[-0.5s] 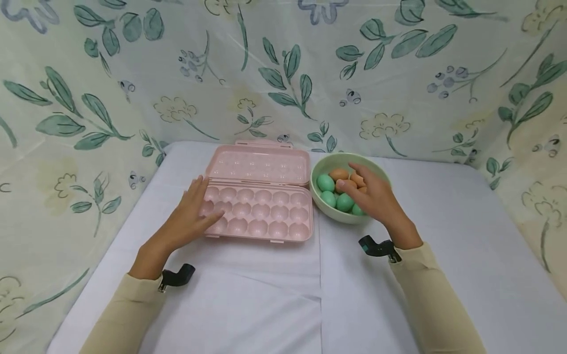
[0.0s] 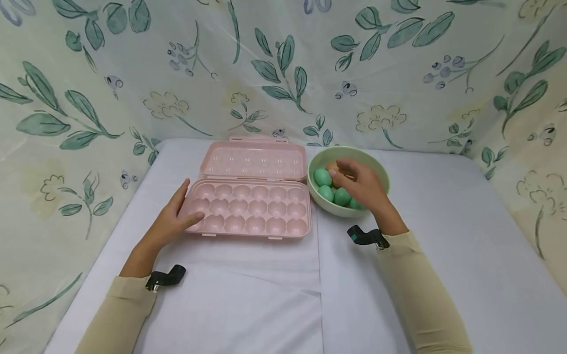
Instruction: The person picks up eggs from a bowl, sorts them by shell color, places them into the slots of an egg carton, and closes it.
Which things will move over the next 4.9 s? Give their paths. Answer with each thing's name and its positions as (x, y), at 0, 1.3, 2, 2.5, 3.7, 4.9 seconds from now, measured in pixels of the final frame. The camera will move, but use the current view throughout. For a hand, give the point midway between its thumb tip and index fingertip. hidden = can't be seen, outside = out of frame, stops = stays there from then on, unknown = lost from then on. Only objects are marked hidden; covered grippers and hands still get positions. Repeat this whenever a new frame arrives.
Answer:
left hand: (200, 197) (202, 214) unknown
right hand: (339, 166) (326, 172) (320, 176) (321, 178) (321, 173) (321, 172)

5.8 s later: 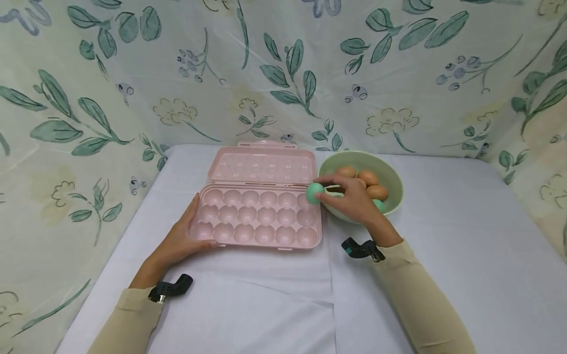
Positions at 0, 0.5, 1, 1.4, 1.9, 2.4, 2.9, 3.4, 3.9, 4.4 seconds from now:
green egg: (315, 193) (310, 201) (309, 208) (308, 209) (307, 213) stops
right hand: (320, 189) (315, 198) (313, 205) (312, 205) (311, 210) (313, 207) (325, 190) (336, 184) (343, 183) (342, 191)

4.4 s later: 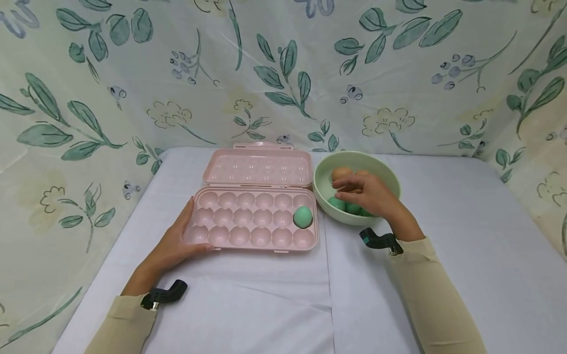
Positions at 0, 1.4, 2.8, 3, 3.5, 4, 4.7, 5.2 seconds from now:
green egg: (336, 204) (328, 195) (331, 198) (331, 198) (330, 197) (329, 196) (330, 192) (331, 191)

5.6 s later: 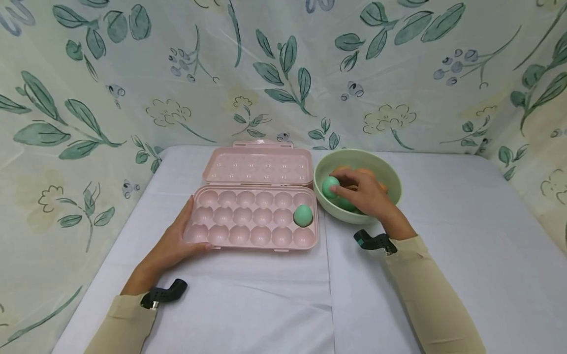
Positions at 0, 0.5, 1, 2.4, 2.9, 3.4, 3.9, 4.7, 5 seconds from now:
green egg: (330, 186) (328, 182) (325, 181) (300, 184) (294, 190) (286, 199) (285, 203) (282, 210) (282, 212)
right hand: (335, 183) (334, 180) (332, 177) (306, 180) (298, 186) (290, 195) (289, 199) (285, 207) (285, 208)

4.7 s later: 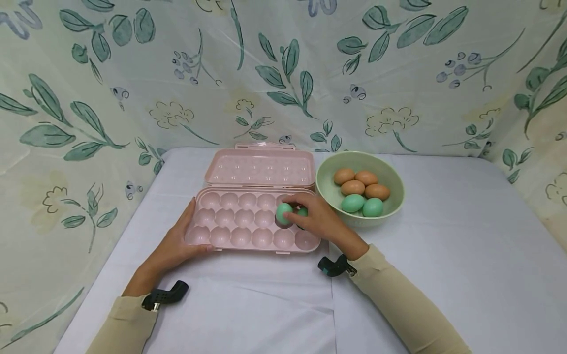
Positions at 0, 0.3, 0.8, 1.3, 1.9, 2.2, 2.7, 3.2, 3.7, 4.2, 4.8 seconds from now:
right hand: (287, 209) (287, 211) (287, 211) (291, 205) (304, 194) (316, 188) (338, 181) (345, 185) (353, 191) (353, 194) (349, 198)

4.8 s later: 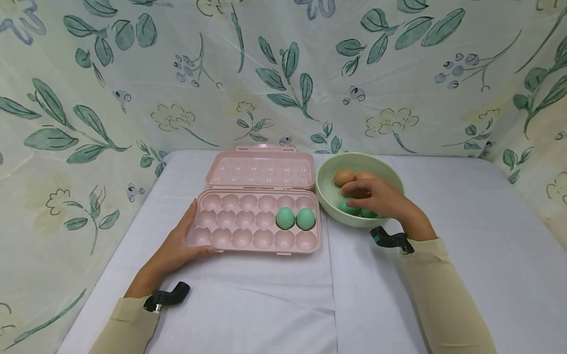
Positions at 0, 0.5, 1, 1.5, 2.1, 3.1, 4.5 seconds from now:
green egg: (348, 206) (344, 205) (343, 205) (343, 204) (342, 201) (339, 200) (326, 185)
right hand: (349, 198) (345, 203) (343, 205) (343, 207) (342, 205) (343, 197) (334, 180)

